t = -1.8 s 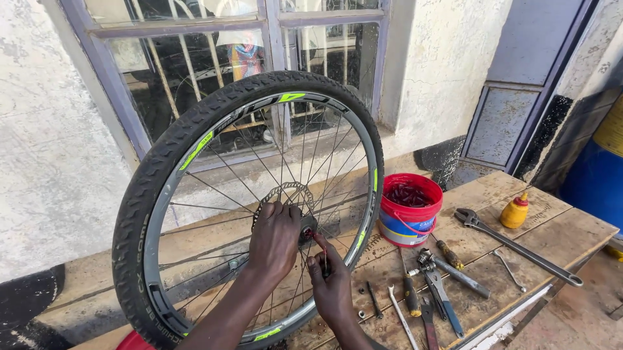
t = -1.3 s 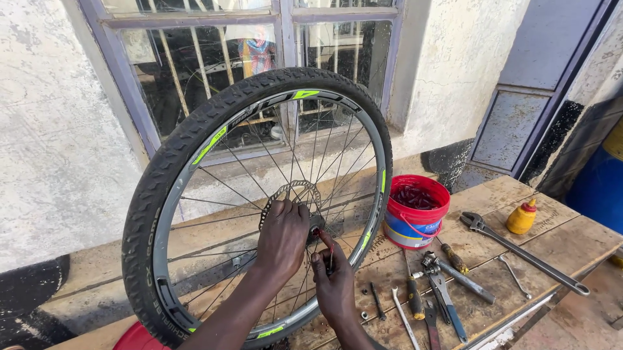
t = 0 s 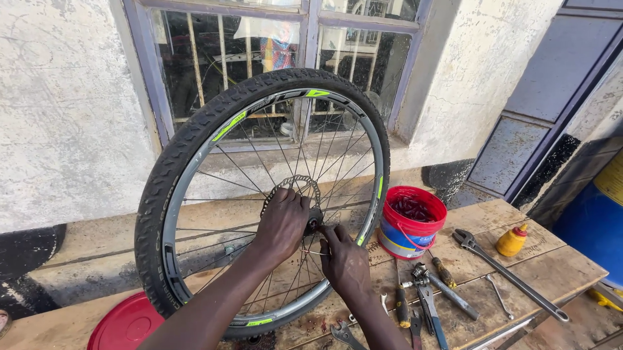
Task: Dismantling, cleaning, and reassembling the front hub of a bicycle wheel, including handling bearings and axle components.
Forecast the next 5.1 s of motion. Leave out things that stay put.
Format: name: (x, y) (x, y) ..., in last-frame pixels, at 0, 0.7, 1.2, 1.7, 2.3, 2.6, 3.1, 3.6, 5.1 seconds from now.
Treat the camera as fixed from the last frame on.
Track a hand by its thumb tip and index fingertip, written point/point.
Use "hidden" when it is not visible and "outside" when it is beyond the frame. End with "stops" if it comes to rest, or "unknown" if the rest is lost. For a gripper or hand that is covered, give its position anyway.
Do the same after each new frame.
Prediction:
bicycle wheel with disc rotor: (272, 205) (273, 205) (272, 205) (273, 207) (274, 206) (276, 207) (277, 206) (274, 202) (253, 178)
thin bent metal wire: (313, 253) (310, 262) (307, 268) (326, 237) (314, 241) (329, 249) (327, 253) (359, 265) hidden
left hand: (313, 213)/(298, 208) (299, 217)/(301, 210) (294, 217)/(300, 209) (304, 212)/(298, 211) (298, 213)/(299, 212) (301, 221)/(302, 213) (300, 224)/(303, 212) (299, 216)/(302, 207) (274, 217)/(277, 189)
right hand: (322, 240)/(319, 228) (319, 254)/(328, 226) (308, 260)/(317, 230) (335, 245)/(344, 237) (319, 245)/(334, 228) (334, 250)/(320, 224) (328, 247)/(318, 227) (355, 268)/(354, 256) (427, 229)/(433, 221)

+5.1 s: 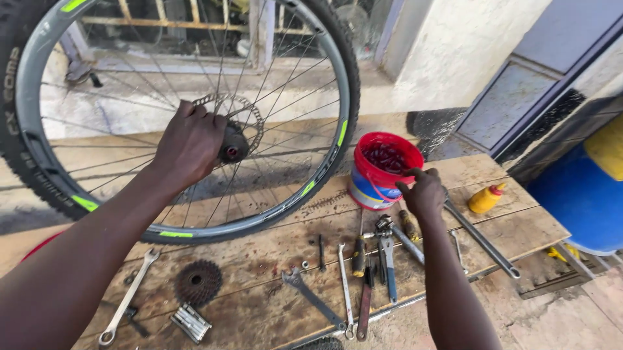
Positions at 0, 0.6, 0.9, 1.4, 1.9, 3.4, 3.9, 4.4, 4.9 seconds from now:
left hand: (214, 159)/(217, 124) (213, 151)/(217, 129) (215, 150)/(221, 129) (216, 150)/(222, 128) (215, 153)/(220, 125) (200, 144)/(205, 131) (202, 140)/(196, 139) (197, 143)/(200, 139) (201, 144)/(203, 134)
right hand: (398, 185)/(406, 176) (396, 204)/(400, 182) (403, 190)/(403, 174) (418, 190)/(414, 179) (415, 195)/(414, 183) (265, 288)/(256, 270) (259, 283)/(254, 269) (256, 278)/(250, 270) (262, 258)/(260, 247)

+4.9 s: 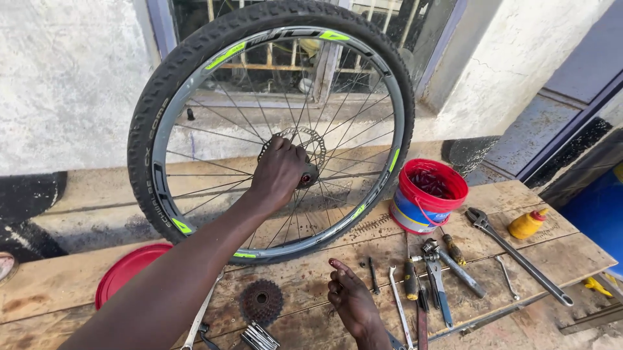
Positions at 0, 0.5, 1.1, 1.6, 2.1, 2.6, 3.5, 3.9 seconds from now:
bicycle wheel with disc rotor: (276, 136) (281, 145) (283, 147) (292, 145) (286, 144) stops
right hand: (337, 272)/(331, 261) (315, 229)/(320, 202) (306, 213)/(321, 188) (312, 219)/(327, 193) (316, 221)/(330, 196) (305, 201)/(318, 176) (293, 206)/(313, 175) (300, 197)/(310, 174)

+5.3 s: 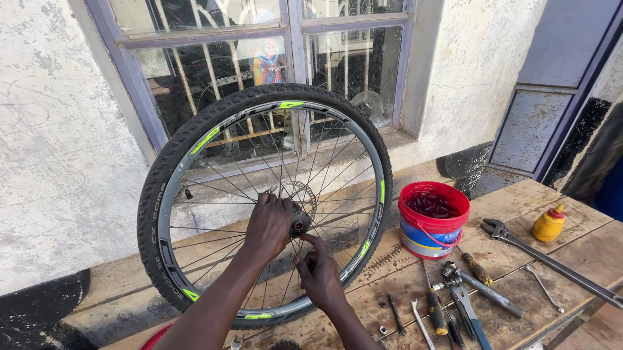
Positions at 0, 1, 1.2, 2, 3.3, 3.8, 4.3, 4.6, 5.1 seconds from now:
bicycle wheel with disc rotor: (272, 207) (262, 209) (257, 211) (253, 199) (238, 208) (240, 211) stops
left hand: (282, 220)/(284, 213) (275, 234)/(277, 210) (273, 239)/(272, 213) (265, 234)/(266, 217) (260, 255)/(248, 229) (262, 255)/(249, 232) (257, 256)/(248, 231) (264, 240)/(248, 229) (254, 257)/(246, 228)
right hand: (297, 256)/(301, 238) (297, 248)/(292, 232) (294, 258)/(289, 235) (318, 345)/(309, 323) (272, 287)/(277, 249) (264, 281)/(276, 243) (262, 289)/(271, 242) (254, 285)/(266, 242) (263, 269)/(261, 242)

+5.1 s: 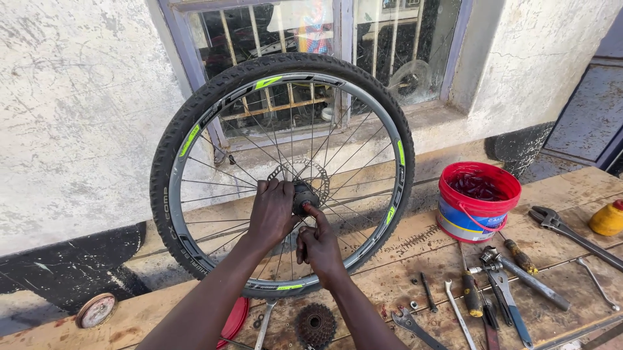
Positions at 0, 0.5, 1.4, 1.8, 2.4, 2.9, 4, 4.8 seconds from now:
bicycle wheel with disc rotor: (286, 179) (286, 183) (286, 183) (284, 182) (284, 181) (283, 182) (275, 168) (277, 169)
black-handled screwdriver: (488, 310) (488, 310) (488, 310) (488, 310) (488, 310) (488, 310) (488, 310) (487, 272)
left hand: (296, 220)/(290, 192) (300, 218)/(289, 195) (302, 218)/(291, 194) (302, 218)/(291, 193) (299, 219)/(291, 194) (300, 219)/(292, 196) (306, 226)/(289, 195) (316, 226)/(291, 195)
right hand: (306, 231)/(304, 205) (303, 239)/(303, 209) (318, 220)/(309, 209) (314, 225)/(307, 208) (312, 231)/(311, 208) (315, 224)/(311, 209) (435, 289)/(444, 278) (479, 275)/(510, 260)

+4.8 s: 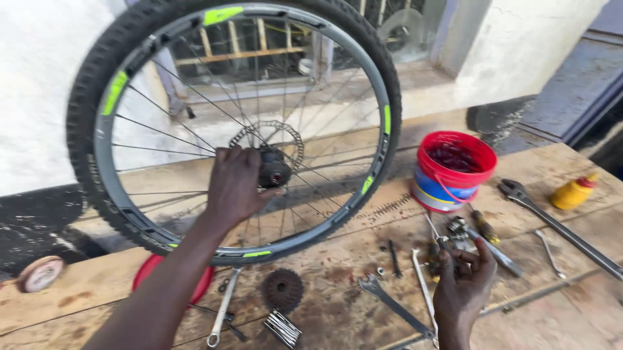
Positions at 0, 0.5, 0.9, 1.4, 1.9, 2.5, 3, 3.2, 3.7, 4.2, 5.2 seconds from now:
bicycle wheel with disc rotor: (238, 131) (249, 136) (250, 137) (250, 140) (249, 141) (249, 140) (247, 139) (246, 139) (247, 139) (245, 137) (223, 134)
black-handled screwdriver: (454, 251) (323, 195) (312, 189) (313, 186) (312, 183) (307, 179) (306, 177) (307, 177) (306, 178) (316, 179) (441, 273)
left hand: (281, 197)/(254, 162) (283, 197)/(258, 171) (283, 199)/(260, 169) (281, 200)/(259, 171) (281, 198)/(259, 176) (281, 198)/(259, 173) (281, 196)/(258, 171) (280, 196)/(258, 172) (281, 195)/(258, 171) (279, 199)/(257, 173) (274, 187)/(244, 161)
right hand: (446, 254)/(477, 240) (330, 198)/(357, 168) (321, 190)/(342, 161) (321, 187)/(340, 158) (320, 184)/(338, 155) (313, 179)/(327, 147) (315, 178)/(329, 147) (316, 177)/(332, 148) (315, 178)/(331, 150) (323, 177)/(344, 149) (360, 295)/(349, 281)

